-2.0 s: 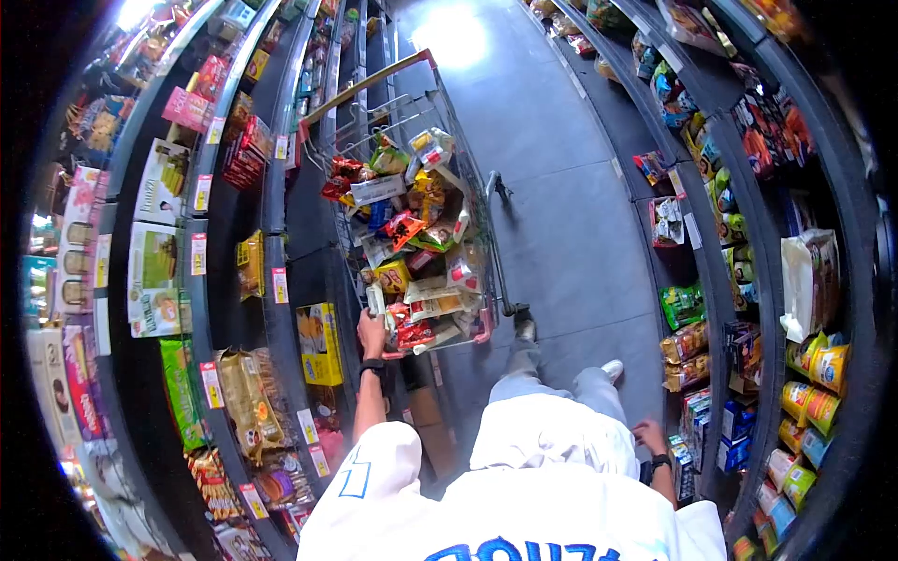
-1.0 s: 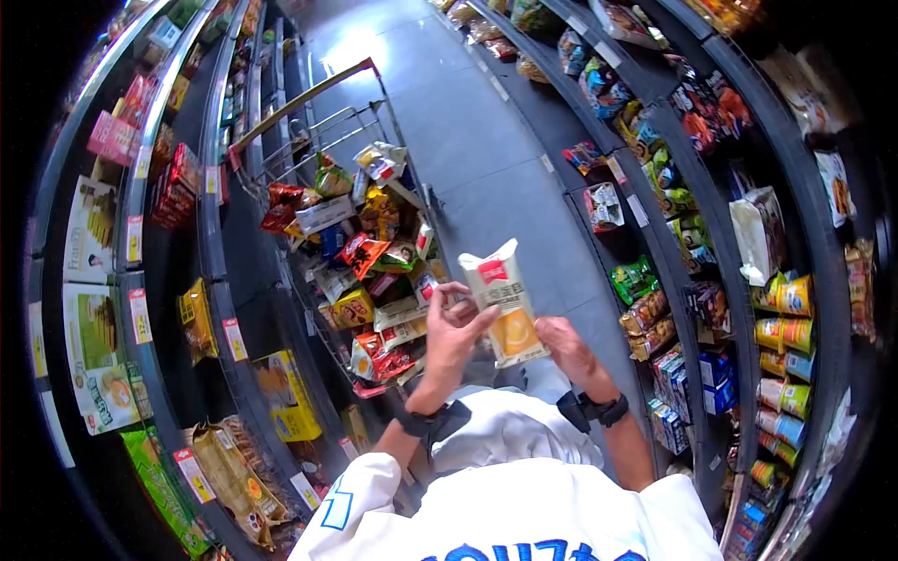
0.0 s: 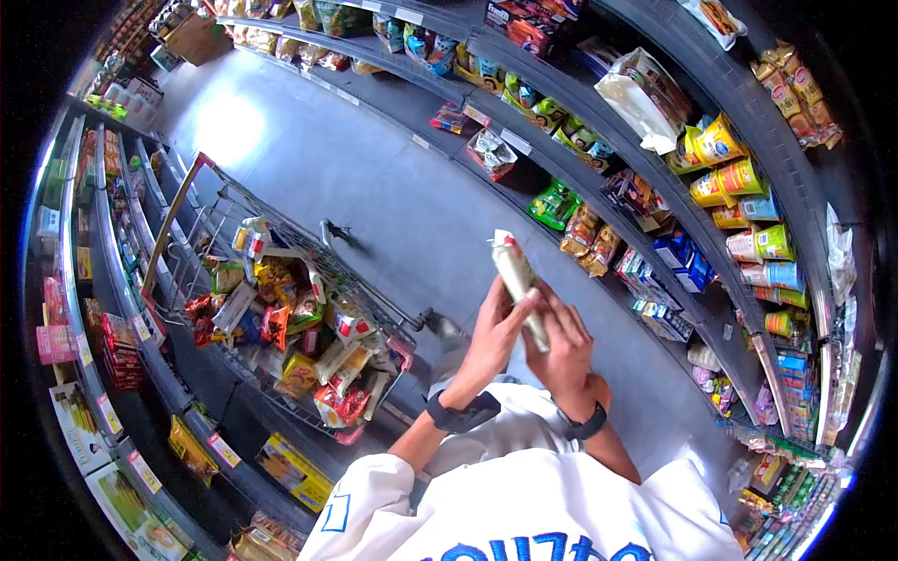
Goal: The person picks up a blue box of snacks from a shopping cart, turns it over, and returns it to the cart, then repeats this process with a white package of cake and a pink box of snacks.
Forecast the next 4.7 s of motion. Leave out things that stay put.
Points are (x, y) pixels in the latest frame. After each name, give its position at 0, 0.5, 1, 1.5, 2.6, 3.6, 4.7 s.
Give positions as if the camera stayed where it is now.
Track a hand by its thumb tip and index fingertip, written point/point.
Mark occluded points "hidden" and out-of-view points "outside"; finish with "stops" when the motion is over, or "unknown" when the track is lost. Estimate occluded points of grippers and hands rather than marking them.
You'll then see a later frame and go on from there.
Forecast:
white cake package with red logo: (519, 288) (624, 259) (655, 269) hidden hidden hidden hidden
white cake package with red logo: (333, 359) (333, 359) (333, 359) (333, 359) (333, 359) (429, 313) (455, 289)
left hand: (532, 296)/(520, 267) (618, 258)/(612, 250) (650, 254)/(641, 253) (567, 284)/(566, 286) (346, 400)/(343, 396) (416, 366)/(420, 350) (457, 298)/(454, 283)
right hand: (525, 329)/(539, 301) (632, 285)/(630, 264) (675, 264)/(674, 236) (673, 249)/(671, 256) (646, 275)/(644, 265) (458, 327)/(439, 327) (480, 349)/(473, 319)

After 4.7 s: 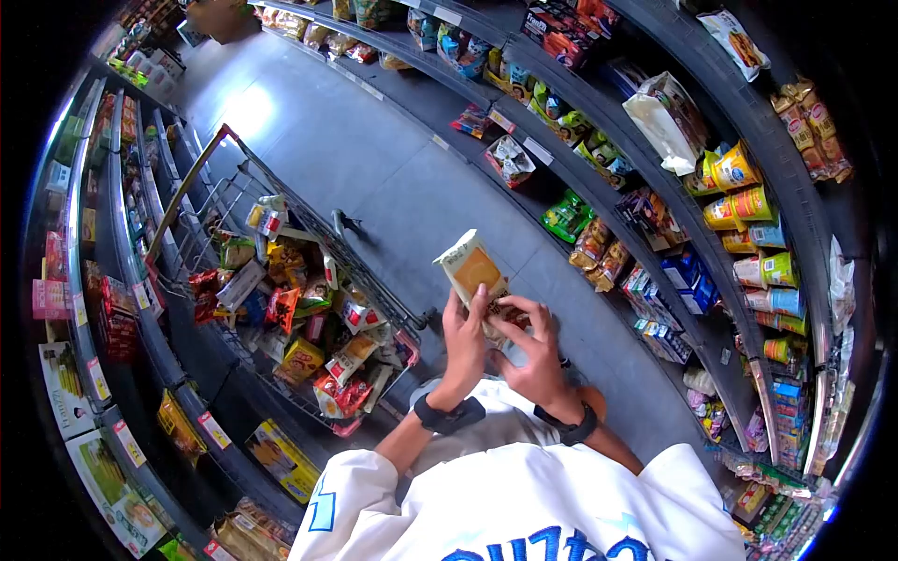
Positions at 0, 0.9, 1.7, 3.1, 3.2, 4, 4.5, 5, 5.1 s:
white cake package with red logo: (477, 285) (603, 280) hidden hidden hidden hidden hidden hidden hidden
white cake package with red logo: (330, 268) hidden hidden (321, 260) (313, 261) (493, 298) (568, 294) (666, 274) (672, 276)
left hand: (488, 289)/(484, 276) (620, 259)/(606, 239) (551, 279)/(554, 283) (334, 275)/(324, 266) (325, 275)/(312, 270) (441, 301)/(442, 261) (569, 283)/(564, 270) (661, 267)/(653, 257) (673, 266)/(665, 255)
right hand: (504, 343)/(502, 311) (642, 312)/(651, 275) (672, 266)/(673, 267) (574, 316)/(571, 304) (567, 313)/(563, 300) (492, 320)/(492, 306) (569, 323)/(583, 291) (670, 304)/(685, 278) (676, 300)/(684, 276)

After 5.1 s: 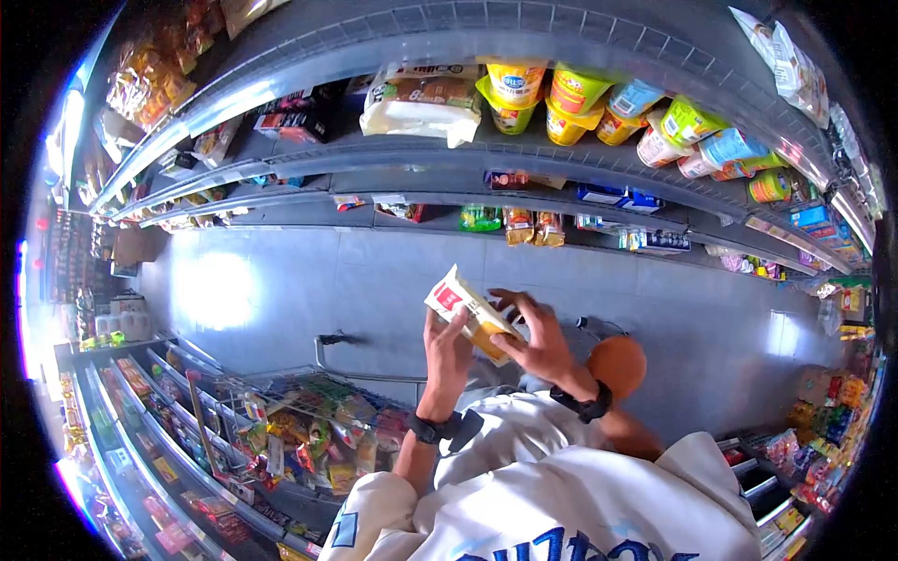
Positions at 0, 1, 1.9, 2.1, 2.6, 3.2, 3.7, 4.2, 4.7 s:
white cake package with red logo: (474, 317) (585, 185) (575, 180) (624, 183) (619, 172) hidden hidden hidden hidden
white cake package with red logo: (366, 459) (366, 459) (366, 459) (366, 459) (366, 459) (366, 459) (368, 458) (365, 463) (446, 441)
left hand: (463, 311)/(458, 295) (433, 372)/(434, 361) (511, 459)/(511, 452) (509, 448)/(509, 441) (520, 451)/(518, 444) (499, 451)/(495, 446) (369, 481)/(351, 484) (348, 490)/(338, 483) (381, 485)/(381, 477)
right hand: (498, 337)/(498, 298) (593, 184)/(598, 182) (591, 172)/(591, 179) (627, 183)/(627, 181) (622, 170)/(624, 166) (598, 183)/(595, 175) (534, 326)/(532, 325) (473, 397)/(468, 389) (450, 463)/(439, 452)

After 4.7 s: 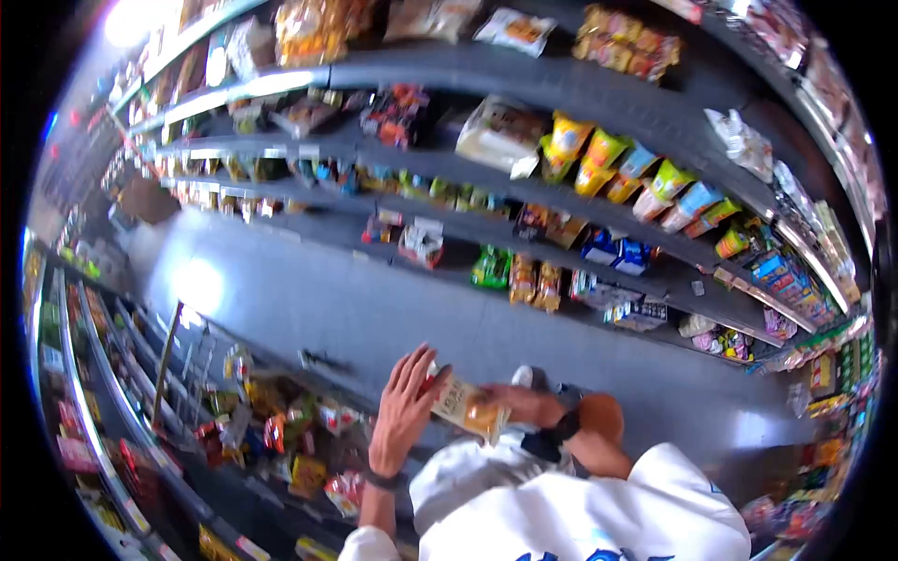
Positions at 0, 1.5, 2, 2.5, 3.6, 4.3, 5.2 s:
white cake package with red logo: (467, 407) hidden (446, 367) (503, 351) hidden hidden hidden
blue chocolate cake package: (251, 441) (251, 441) (251, 441) (251, 441) (251, 441) (251, 441) (242, 462)

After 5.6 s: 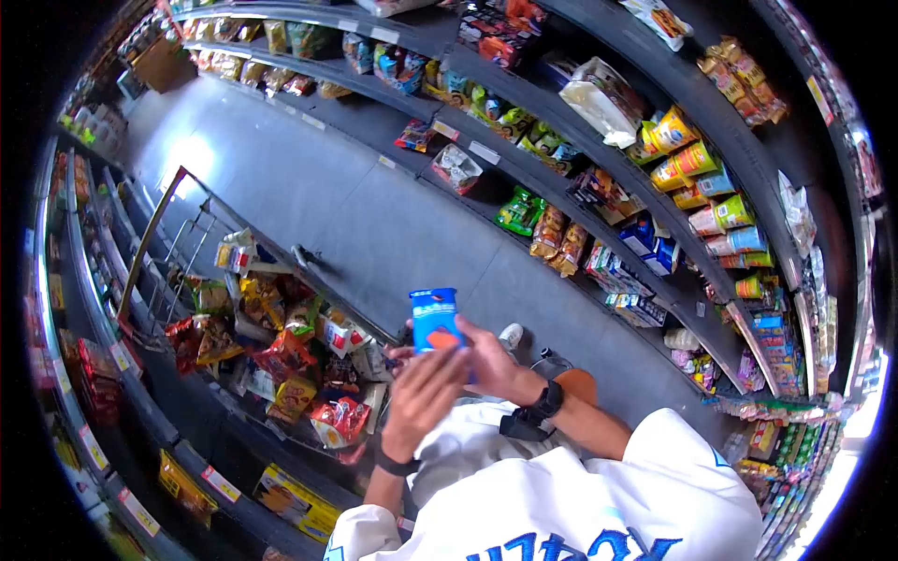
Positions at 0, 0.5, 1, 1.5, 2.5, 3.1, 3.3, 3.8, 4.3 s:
blue chocolate cake package: (438, 331) (547, 328) (613, 320) (680, 309) (664, 258) hidden hidden hidden hidden
left hand: (451, 379)/(458, 365) (546, 335)/(531, 310) (623, 321)/(616, 304) (689, 314)/(683, 304) (676, 254)/(667, 253) (596, 296)/(596, 296) (519, 349)/(521, 346) (448, 405)/(448, 403) (264, 386)/(259, 389)
right hand: (457, 312)/(414, 329) (546, 336)/(555, 308) (629, 346)/(634, 318) (682, 340)/(695, 320) (665, 282)/(659, 278) (652, 275)/(649, 279) (671, 269)/(667, 269) (631, 318)/(626, 320) (591, 346)/(586, 344)

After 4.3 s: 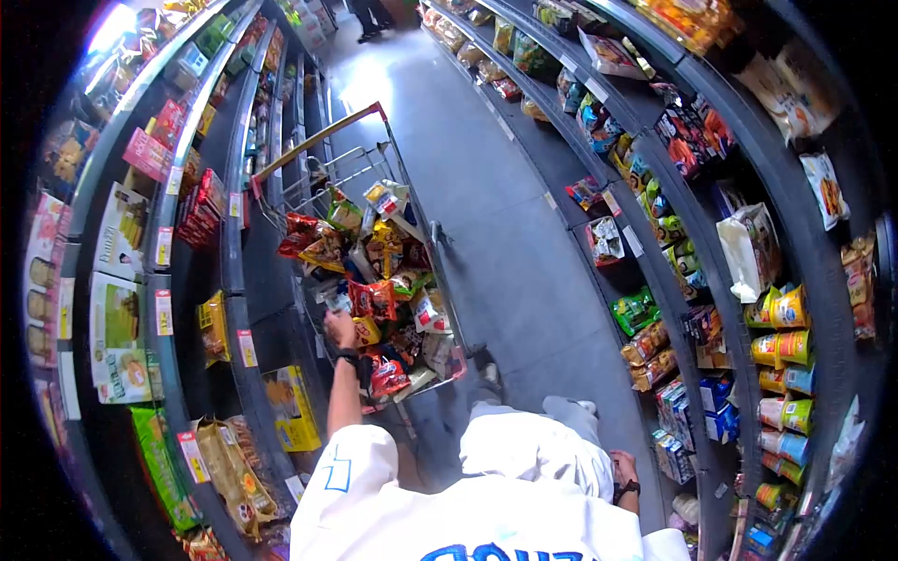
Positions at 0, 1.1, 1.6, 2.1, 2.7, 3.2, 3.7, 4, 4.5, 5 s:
blue chocolate cake package: (341, 303) (325, 295) (621, 388) (590, 401) (623, 404) (678, 423) hidden hidden hidden hidden
left hand: (341, 309)/(335, 308) (319, 300)/(315, 303) (599, 395)/(597, 390) (584, 434)/(587, 387) (606, 404)/(604, 407) (653, 406)/(646, 410) (615, 419)/(613, 420) (532, 433)/(532, 434) (462, 417)/(466, 415) (420, 332)/(416, 332)
right hand: (613, 458)/(610, 453) (649, 404)/(645, 399) (651, 385)/(617, 353) (594, 388)/(604, 381) (624, 408)/(633, 399) (680, 432)/(674, 429) (726, 427)/(726, 429) (730, 424)/(729, 429) (631, 470)/(626, 471) (606, 444)/(601, 442)

